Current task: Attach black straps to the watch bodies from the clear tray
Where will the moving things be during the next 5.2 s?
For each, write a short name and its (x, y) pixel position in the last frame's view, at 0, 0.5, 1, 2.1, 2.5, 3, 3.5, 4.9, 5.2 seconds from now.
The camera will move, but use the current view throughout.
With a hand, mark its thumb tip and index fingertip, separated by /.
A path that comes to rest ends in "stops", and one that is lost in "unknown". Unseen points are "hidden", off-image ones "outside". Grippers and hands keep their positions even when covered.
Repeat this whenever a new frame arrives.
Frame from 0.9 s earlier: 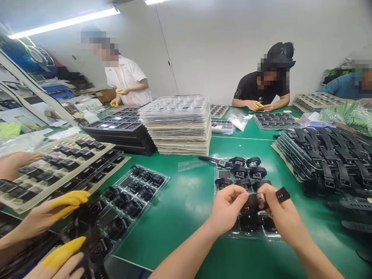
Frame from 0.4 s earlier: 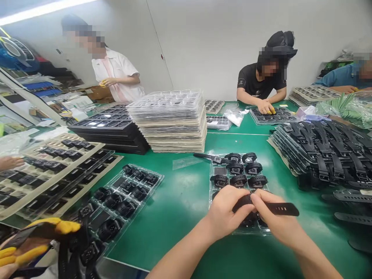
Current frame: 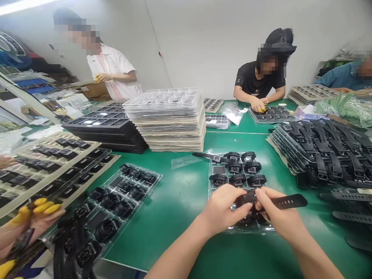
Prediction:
black smartwatch with strap: (255, 201) (245, 195) (244, 204) (248, 219) (249, 221) (254, 221) (252, 202) (244, 202) (237, 197)
left hand: (249, 205)/(249, 198) (235, 183)/(241, 184) (240, 197)/(243, 190) (254, 206)/(255, 212) (254, 203)/(261, 219) (256, 207)/(262, 227) (251, 206)/(255, 197) (241, 197)/(248, 196) (232, 184)/(230, 178)
right hand: (255, 189)/(262, 211) (268, 200)/(250, 192) (249, 191)/(249, 208) (247, 194)/(244, 203) (263, 179)/(259, 191) (271, 175)/(267, 186) (257, 192)/(252, 187) (244, 202)/(235, 185) (243, 206)/(235, 185)

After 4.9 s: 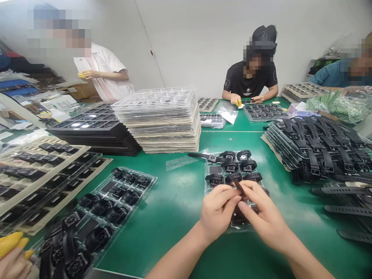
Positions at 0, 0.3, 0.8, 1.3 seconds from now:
black smartwatch with strap: (239, 201) (232, 196) (241, 205) (244, 199)
left hand: (236, 196)/(243, 195) (227, 184)/(225, 178) (239, 204)/(236, 181) (245, 198)/(246, 190)
right hand: (240, 202)/(230, 185) (239, 205)/(231, 185) (241, 200)/(237, 201) (240, 197)/(237, 193)

